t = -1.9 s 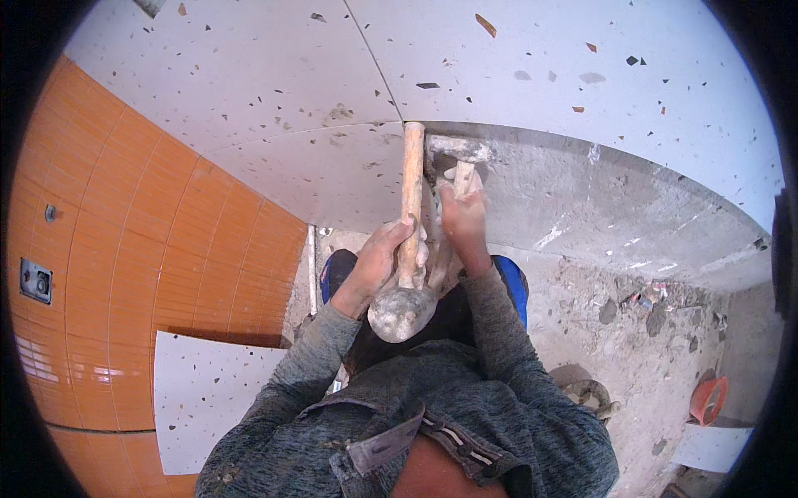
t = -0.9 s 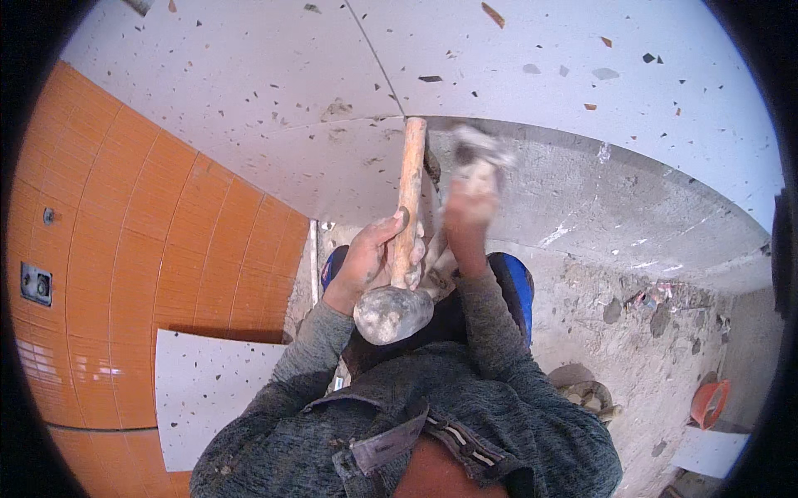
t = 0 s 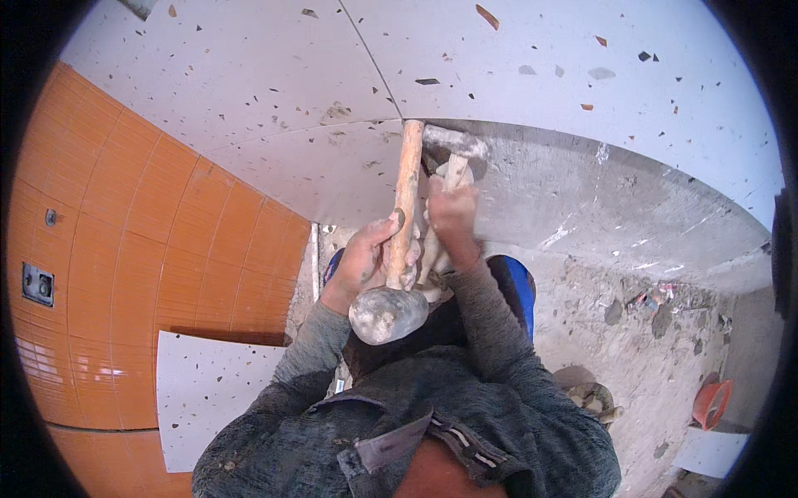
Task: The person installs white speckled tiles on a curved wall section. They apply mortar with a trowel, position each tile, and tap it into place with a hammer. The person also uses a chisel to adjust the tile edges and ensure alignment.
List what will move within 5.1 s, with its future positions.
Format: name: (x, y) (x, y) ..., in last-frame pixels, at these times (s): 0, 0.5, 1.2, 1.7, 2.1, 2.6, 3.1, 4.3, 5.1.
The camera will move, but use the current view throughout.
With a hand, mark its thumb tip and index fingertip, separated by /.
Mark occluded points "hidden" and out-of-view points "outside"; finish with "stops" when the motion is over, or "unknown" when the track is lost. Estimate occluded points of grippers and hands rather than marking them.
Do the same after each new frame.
rubber mallet with wooden handle: (398, 260) (399, 260) (399, 261) (399, 260) (395, 258) (401, 261) (408, 281) (399, 264) (410, 273)
metal hammer with wooden handle: (449, 190) (450, 189) (454, 190) (489, 195) (458, 188) (479, 197) (491, 225) (462, 198) (508, 246)
left hand: (390, 214)/(413, 229) (391, 213)/(413, 228) (390, 213)/(413, 229) (391, 211)/(416, 231) (389, 212)/(415, 230) (393, 212)/(416, 229) (405, 237)/(428, 260) (394, 216)/(419, 234) (416, 239)/(427, 258)
right hand: (445, 176)/(446, 175) (442, 175)/(447, 174) (438, 176)/(450, 182) (467, 179)/(466, 173) (441, 180)/(446, 177) (460, 182)/(462, 176) (477, 209)/(479, 206) (454, 184)/(455, 182) (493, 229)/(496, 224)

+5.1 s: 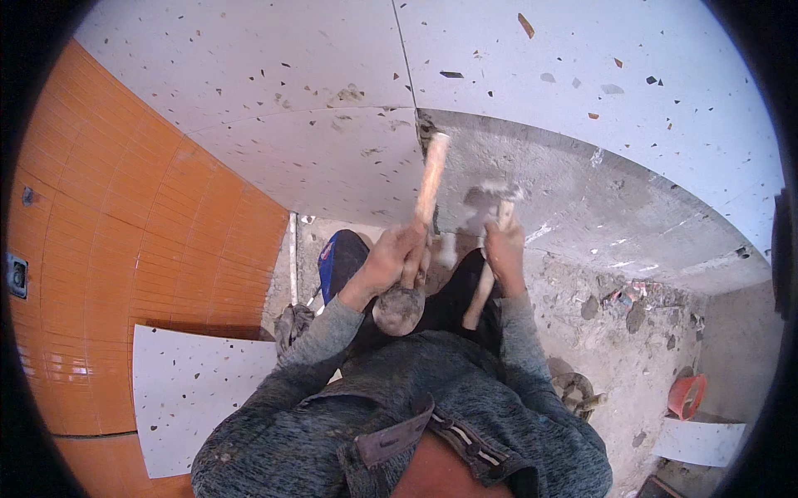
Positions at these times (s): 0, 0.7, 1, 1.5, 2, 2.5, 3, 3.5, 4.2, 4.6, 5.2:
rubber mallet with wooden handle: (411, 261) (414, 273) (436, 287) (477, 232) (454, 192) (449, 195) (443, 181) (442, 174) (468, 205) (494, 205) (494, 210)
metal hammer with wooden handle: (497, 240) (511, 281) (516, 296) (523, 320) (523, 320) (523, 320) (523, 320) (523, 320) hidden hidden hidden
left hand: (420, 227)/(428, 247) (423, 272)/(418, 280) (443, 291)/(435, 285) (362, 124)/(314, 113) (363, 113)/(310, 108) (358, 112)/(308, 105) (359, 112)/(304, 107) (363, 109)/(307, 106) (403, 129)/(349, 110) (350, 118)/(307, 108) (216, 123)/(205, 127)
right hand: (485, 223)/(488, 219) (495, 279)/(507, 258) (443, 289)/(442, 273) (496, 247)/(510, 235) (477, 211)/(487, 195) (468, 204)/(478, 187) (466, 200)/(477, 182) (463, 196)/(477, 180) (476, 231)/(490, 228) (492, 230)/(504, 232) (493, 233)/(506, 238)

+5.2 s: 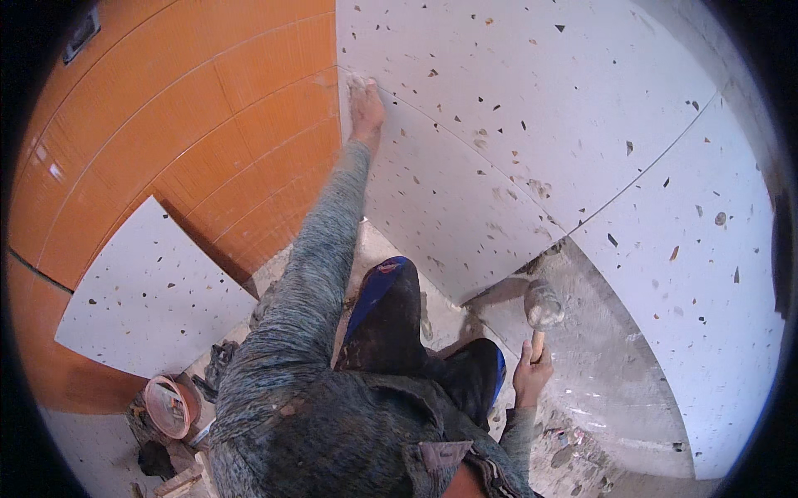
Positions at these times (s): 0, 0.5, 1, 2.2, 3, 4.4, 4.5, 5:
rubber mallet with wooden handle: (540, 326) (535, 321) (540, 332) (536, 353) (526, 356) (503, 411) (507, 413) (510, 412)
left hand: (373, 83)/(356, 75) (387, 86)/(370, 82) (521, 214)/(500, 170) (464, 263)/(458, 246) (434, 274)/(431, 267) (438, 253)/(433, 244) (457, 252)/(448, 236) (535, 238)/(530, 196)
right hand: (530, 342)/(533, 351) (523, 338)/(528, 342) (526, 347)/(529, 356) (521, 369)/(521, 378) (514, 372)/(513, 380) (490, 421)/(493, 423) (491, 418)/(495, 418) (493, 407)/(498, 399)

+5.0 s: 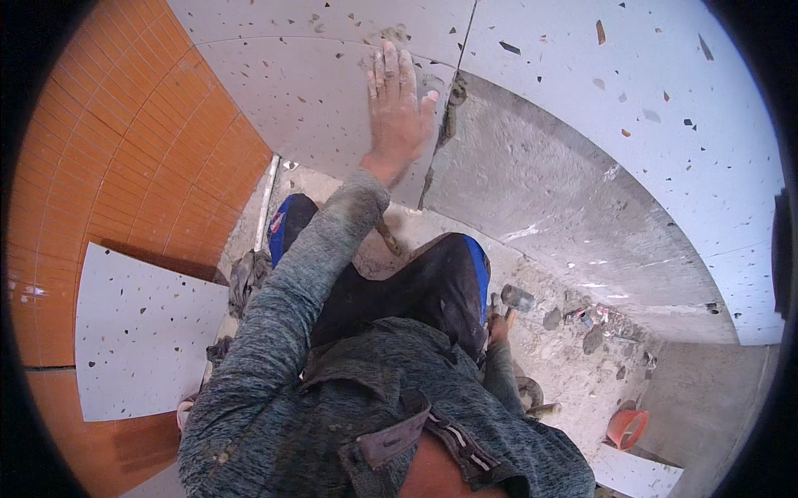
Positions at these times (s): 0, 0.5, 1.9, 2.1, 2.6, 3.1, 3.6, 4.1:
metal hammer with wooden handle: (491, 311) hidden (448, 272) (422, 273) (384, 273) (390, 260) (366, 248) (289, 190)
left hand: (431, 96)/(399, 54) (432, 100)/(401, 56) (288, 192)/(283, 195) (295, 193)/(285, 196) (301, 177)/(291, 178) (303, 175)/(294, 175) (298, 179)/(290, 179) (266, 186)/(259, 181)
right hand: (494, 305)/(497, 296) (496, 296)/(491, 302) (444, 257)/(445, 269) (417, 260)/(420, 273) (375, 267)/(380, 279) (389, 277)/(396, 282) (355, 254)/(366, 252) (296, 197)/(302, 187)

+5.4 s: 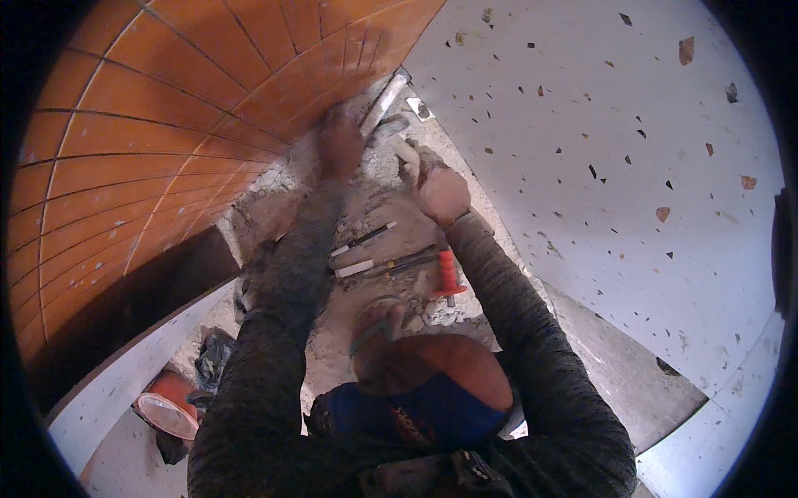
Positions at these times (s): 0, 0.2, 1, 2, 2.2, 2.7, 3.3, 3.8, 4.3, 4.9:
metal hammer with wooden handle: (410, 157) (421, 149) (427, 151) (414, 157) (426, 147) (420, 163) (420, 250) (370, 164) (377, 163) (455, 228)
left hand: (354, 119)/(344, 103) (357, 121)/(347, 103) (355, 115)/(347, 102) (356, 118)/(345, 105) (358, 116)/(348, 104) (355, 117)/(344, 104) (520, 165)/(474, 120) (559, 186)/(499, 134) (552, 182)/(496, 132) (551, 192)/(501, 137)
right hand: (416, 163)/(426, 148) (420, 161)/(429, 148) (422, 164)/(435, 147) (421, 165)/(433, 150) (424, 162)/(436, 151) (424, 181)/(434, 164) (437, 260)/(428, 235) (375, 176)/(362, 167) (382, 172)/(374, 158) (444, 241)/(442, 222)

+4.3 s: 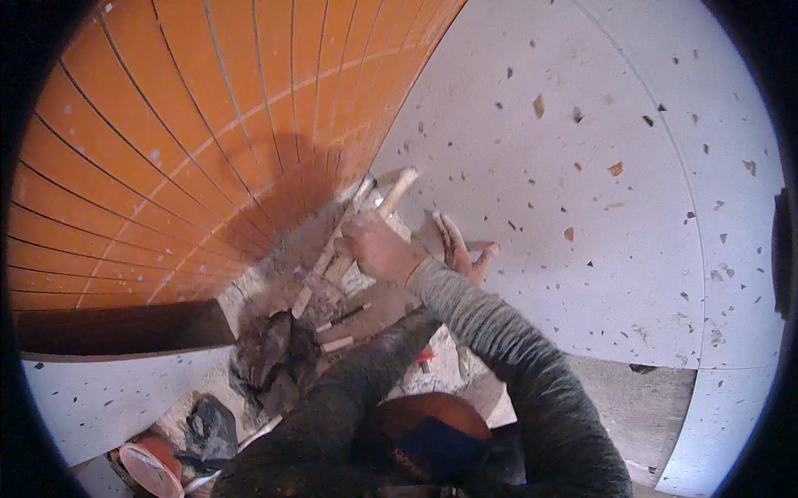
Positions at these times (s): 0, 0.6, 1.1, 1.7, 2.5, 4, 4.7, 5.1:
metal hammer with wooden handle: (352, 249) (407, 282) (541, 419) (581, 443) (559, 462) (511, 408) (482, 393) (475, 384)
left hand: (495, 249)/(444, 218) (494, 256)/(446, 221) (588, 297)/(579, 240) (679, 337)/(717, 310) (682, 335)/(720, 314) (673, 347)/(712, 331) (663, 350)/(697, 329) (660, 344)/(687, 335)
right hand: (356, 256)/(350, 246) (401, 294)/(396, 275) (528, 424)/(545, 421) (565, 460)/(573, 455) (563, 452)/(571, 450) (501, 415)/(507, 413) (477, 401)/(478, 397) (464, 392)/(466, 386)

